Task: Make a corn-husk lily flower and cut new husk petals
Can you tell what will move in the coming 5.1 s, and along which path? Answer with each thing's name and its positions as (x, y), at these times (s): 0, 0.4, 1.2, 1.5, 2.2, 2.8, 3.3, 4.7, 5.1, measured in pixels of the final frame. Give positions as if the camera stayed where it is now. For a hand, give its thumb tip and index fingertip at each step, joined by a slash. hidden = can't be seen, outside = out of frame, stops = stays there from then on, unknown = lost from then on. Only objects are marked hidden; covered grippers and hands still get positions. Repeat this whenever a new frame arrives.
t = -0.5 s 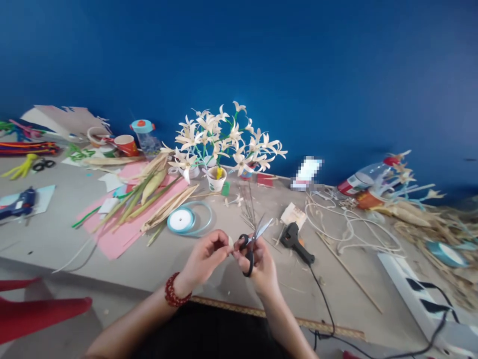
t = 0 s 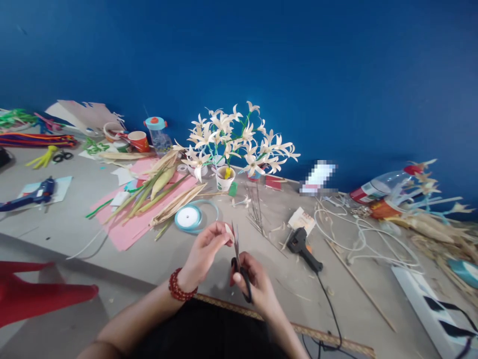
left hand: (230, 234)/(228, 239) (231, 233)/(229, 239) (229, 231)/(225, 239) (229, 231)/(225, 238) (233, 234)/(228, 239) (233, 234)/(228, 238) (231, 233)/(225, 238) (228, 243)/(221, 248) (228, 243)/(221, 247)
right hand: (233, 273)/(237, 272) (233, 274)/(240, 274) (233, 271)/(235, 272) (232, 270)/(237, 274) (235, 276)/(241, 275) (235, 275)/(244, 277) (234, 275)/(245, 278) stops

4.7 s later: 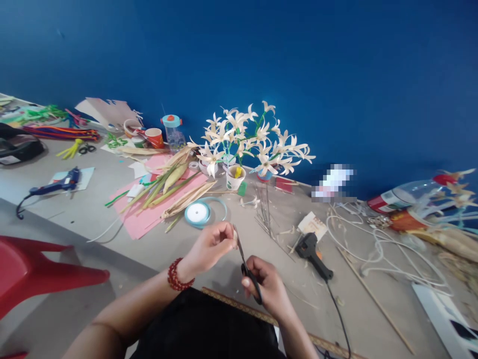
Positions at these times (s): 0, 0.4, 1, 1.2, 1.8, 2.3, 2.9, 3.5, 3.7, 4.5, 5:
black-handled scissors: (245, 265) (245, 263) (246, 263) (249, 264) (258, 260) (261, 260) (270, 263) stops
small corn-husk petal: (235, 234) (234, 234) (235, 235) (236, 234) (233, 231) (236, 238) (244, 246) (249, 246) (260, 250) (259, 252) (254, 263)
long wooden stick: (374, 299) (374, 299) (374, 299) (374, 299) (374, 299) (374, 299) (374, 299) (345, 274) (330, 262) (258, 248) (258, 257)
left hand: (237, 240)/(230, 245) (237, 240)/(230, 244) (237, 241)/(231, 245) (239, 239)/(234, 243) (235, 232)/(232, 237) (237, 241)/(234, 242) (242, 249)/(239, 247) (247, 246)/(245, 247) (254, 252)/(255, 246) (252, 252)/(251, 259) (250, 260)/(248, 267)
right hand: (242, 279)/(251, 279) (239, 277)/(252, 280) (240, 278)/(253, 280) (243, 280)/(252, 280) (248, 267)/(259, 273) (266, 272)/(270, 265) (364, 278)/(364, 276) unknown

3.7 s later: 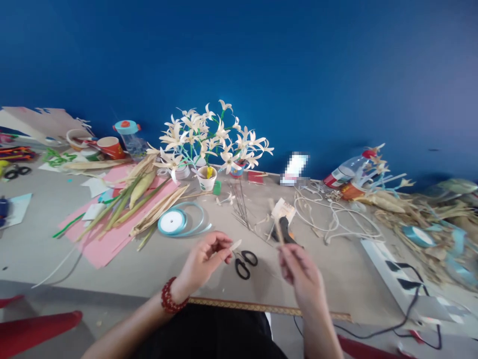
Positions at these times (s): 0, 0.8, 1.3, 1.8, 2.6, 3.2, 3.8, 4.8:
small corn-husk petal: (235, 245) (234, 248) (229, 260) (235, 252) (230, 253) (224, 248) (229, 264) (234, 251)
long wooden stick: (282, 244) (222, 247) (221, 255) (223, 253) (222, 255) (260, 250) (241, 256) (243, 248)
left hand: (230, 249)/(230, 243) (227, 250)/(227, 256) (225, 258)/(224, 265) (226, 253)/(222, 261) (222, 255)/(220, 262) (218, 249)/(217, 255) (227, 259)/(225, 262) (227, 255)/(229, 258)
right hand: (287, 249)/(282, 252) (231, 248)/(229, 266) (231, 259)/(233, 282) (234, 254)/(232, 271) (230, 255)/(230, 275) (263, 256)/(260, 282) (232, 263)/(236, 265) (239, 248)/(237, 260)

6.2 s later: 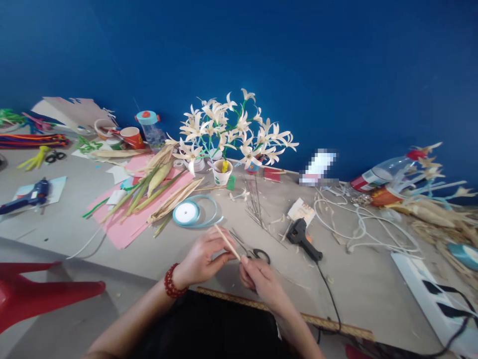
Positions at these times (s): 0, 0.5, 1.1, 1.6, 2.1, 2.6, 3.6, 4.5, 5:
small corn-husk petal: (238, 256) (238, 244) (248, 256) (242, 258) (240, 247) (239, 250) (249, 249) (257, 254) (252, 245)
long wooden stick: (240, 259) (330, 245) (340, 269) stops
left hand: (233, 254)/(237, 257) (233, 246)/(233, 250) (245, 256)/(241, 259) (239, 259)/(239, 261) (238, 250)/(238, 251) (230, 249)/(232, 253) (244, 250)/(247, 252) (240, 245)/(240, 253) (247, 246)/(249, 253)
right hand: (243, 257)/(251, 285) (324, 248)/(312, 249) (285, 257)/(282, 243) (247, 257)/(243, 255) (244, 248)/(242, 254) (248, 252)/(247, 259) (254, 251)/(254, 257) (264, 250)/(264, 255) (258, 249)/(257, 250)

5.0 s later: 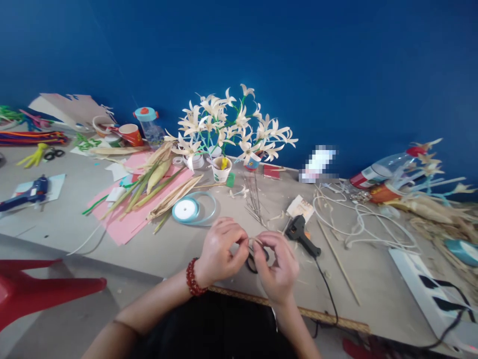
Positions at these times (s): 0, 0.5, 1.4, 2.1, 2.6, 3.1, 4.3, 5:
small corn-husk petal: (251, 240) (249, 244) (264, 237) (262, 243) (250, 247) (248, 245) (266, 241) (246, 247)
left hand: (247, 241)/(248, 248) (244, 244)/(243, 253) (244, 246)/(243, 254) (242, 248)/(241, 257) (243, 248)/(241, 257) (243, 248)/(240, 258) (238, 246)/(237, 256) (242, 243)/(243, 253)
right hand: (258, 244)/(256, 245) (256, 241)/(254, 247) (267, 242)/(263, 239) (266, 241)/(264, 245) (259, 243)/(257, 249) (252, 246)/(250, 251) (268, 244)/(265, 248) (255, 242)/(251, 249)

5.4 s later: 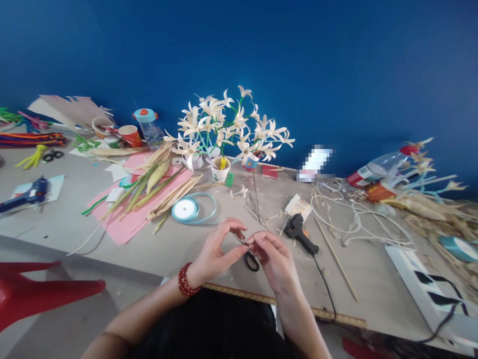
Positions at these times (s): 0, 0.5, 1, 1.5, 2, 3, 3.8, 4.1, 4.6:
small corn-husk petal: (249, 241) (245, 243) (246, 240) (244, 241) (249, 245) (257, 249) (248, 244) (268, 239) (251, 238)
left hand: (247, 247)/(246, 232) (242, 243)/(242, 246) (242, 251)/(247, 239) (241, 242)/(247, 242) (236, 244)/(243, 236) (233, 238)/(239, 241) (244, 247)/(249, 248) (237, 242)/(241, 246) (235, 240)/(238, 245)
right hand: (255, 236)/(251, 242) (252, 246)/(248, 239) (251, 245)/(248, 244) (248, 246)/(246, 246) (255, 247)/(253, 247) (258, 250)/(257, 251) (253, 248)/(249, 247) (266, 245)/(264, 244) (256, 240)/(253, 242)

